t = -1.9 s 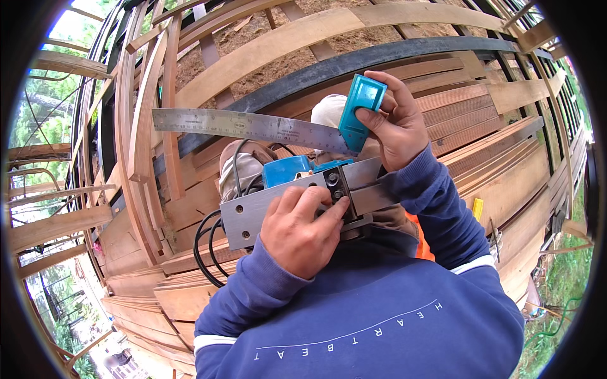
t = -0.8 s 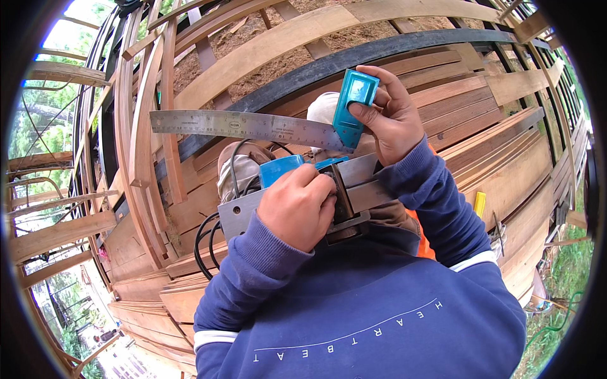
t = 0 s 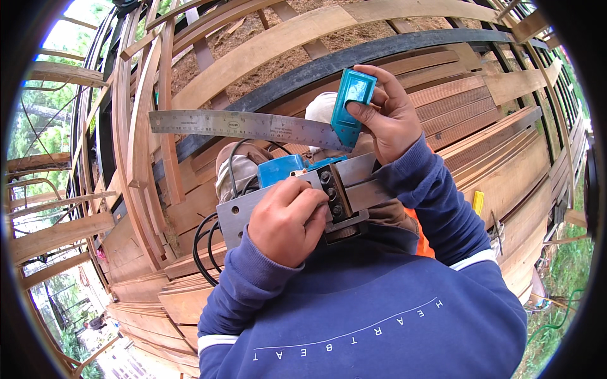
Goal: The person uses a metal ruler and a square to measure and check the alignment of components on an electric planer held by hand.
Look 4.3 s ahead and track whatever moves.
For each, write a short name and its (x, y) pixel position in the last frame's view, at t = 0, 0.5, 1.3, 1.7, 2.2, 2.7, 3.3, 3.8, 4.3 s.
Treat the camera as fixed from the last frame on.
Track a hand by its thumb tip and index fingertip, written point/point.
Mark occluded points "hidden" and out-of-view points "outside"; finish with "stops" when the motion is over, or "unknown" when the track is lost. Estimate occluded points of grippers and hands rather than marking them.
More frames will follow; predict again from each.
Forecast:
steel try square with teal handle: (281, 129) (284, 128) (283, 127) (283, 127) (280, 123) (277, 119) (264, 173) (260, 183) (264, 192)
blue and silver electric planer: (299, 194) (299, 194) (296, 195) (297, 194) (297, 194) (294, 190) (289, 192) (287, 192) (286, 188)
left hand: (322, 208)/(324, 199) (326, 193)/(325, 186) (333, 213)/(334, 207) (334, 210)/(330, 207) (328, 234)/(338, 220) (326, 234)/(349, 220) (327, 229)/(338, 208) stops

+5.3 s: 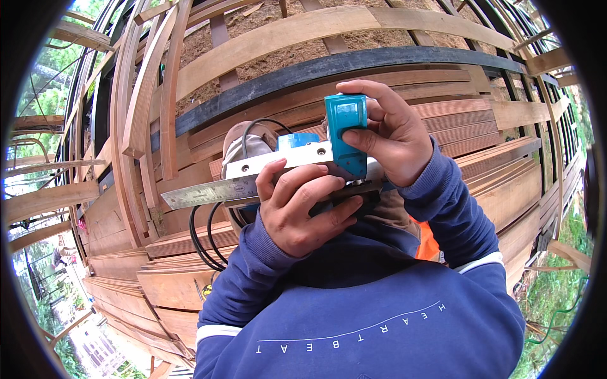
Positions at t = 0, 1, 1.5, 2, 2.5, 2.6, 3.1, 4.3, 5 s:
steel try square with teal handle: (285, 180) (284, 181) (282, 178) (279, 176) (279, 176) (280, 175) (281, 177) (279, 138) (279, 140)
right hand: (344, 135)/(339, 87) (343, 136)/(337, 89) (341, 131)/(333, 82) stops

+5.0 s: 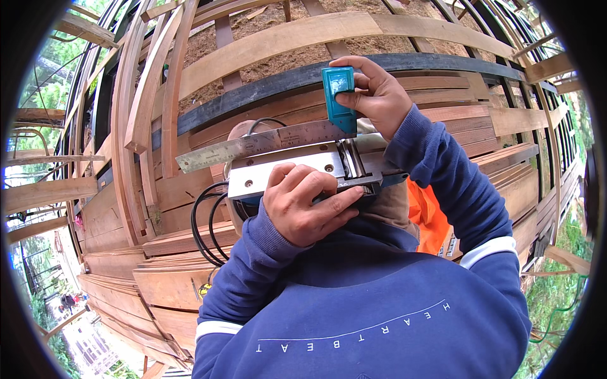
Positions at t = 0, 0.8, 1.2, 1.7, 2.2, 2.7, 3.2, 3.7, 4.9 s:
steel try square with teal handle: (285, 137) (284, 137) (283, 139) (284, 138) (284, 139) (287, 152) (289, 151) (288, 152) (284, 139)
right hand: (336, 99)/(329, 65) (333, 99)/(326, 66) (332, 100)/(325, 66) (332, 100)/(325, 66) (333, 100)/(326, 66) (343, 112)/(336, 74) (345, 114)/(340, 74) (345, 114)/(340, 73) (335, 103)/(328, 66)

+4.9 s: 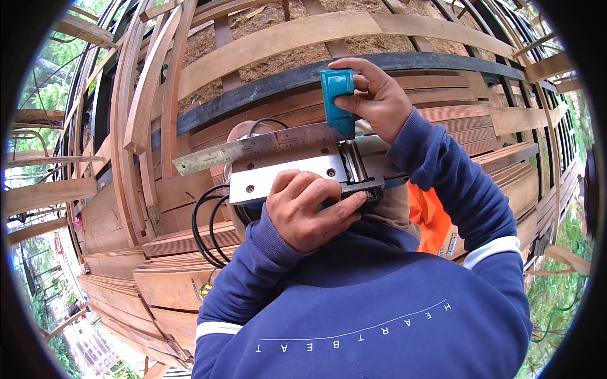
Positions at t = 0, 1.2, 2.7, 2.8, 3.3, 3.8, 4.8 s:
steel try square with teal handle: (284, 139) (282, 137) (287, 172) (286, 173) (287, 173) (285, 173) (318, 108)
blue and silver electric planer: (311, 171) hidden (308, 172) (308, 172) (308, 171) (307, 172) (323, 181)
right hand: (335, 103)/(328, 66) (329, 99)/(322, 65) (349, 127)/(343, 83) (349, 128)/(342, 83) (346, 128)/(341, 84) (344, 129)/(338, 85) (415, 130)/(430, 101)

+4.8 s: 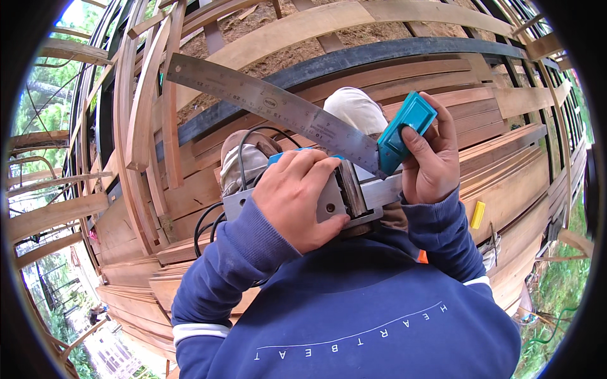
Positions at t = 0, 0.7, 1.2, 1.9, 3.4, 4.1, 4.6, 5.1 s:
steel try square with teal handle: (302, 116) (304, 115) (305, 115) (311, 111) (321, 125) (452, 221) (449, 227) (451, 227)
blue and silver electric planer: (309, 195) (310, 195) (311, 196) (315, 195) (313, 196) (316, 193) (326, 202) (327, 202)
left hand: (337, 214)/(336, 160) (328, 227)/(348, 208) (342, 226)/(347, 195) (351, 209)/(348, 165) (370, 138)/(379, 143) (334, 152)/(334, 142) (335, 169)/(336, 157) (337, 169)/(338, 159)

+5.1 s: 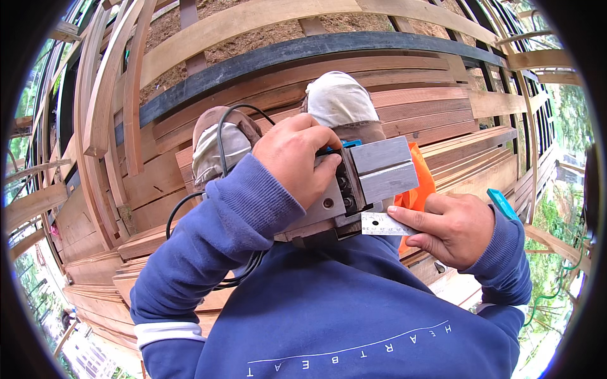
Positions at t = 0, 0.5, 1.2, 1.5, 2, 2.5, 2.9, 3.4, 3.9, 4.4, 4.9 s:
steel try square with teal handle: (448, 223) (447, 220) (447, 220) (448, 220) (448, 221) (445, 226) (446, 223) (444, 226) (447, 224) (441, 236) (442, 234)

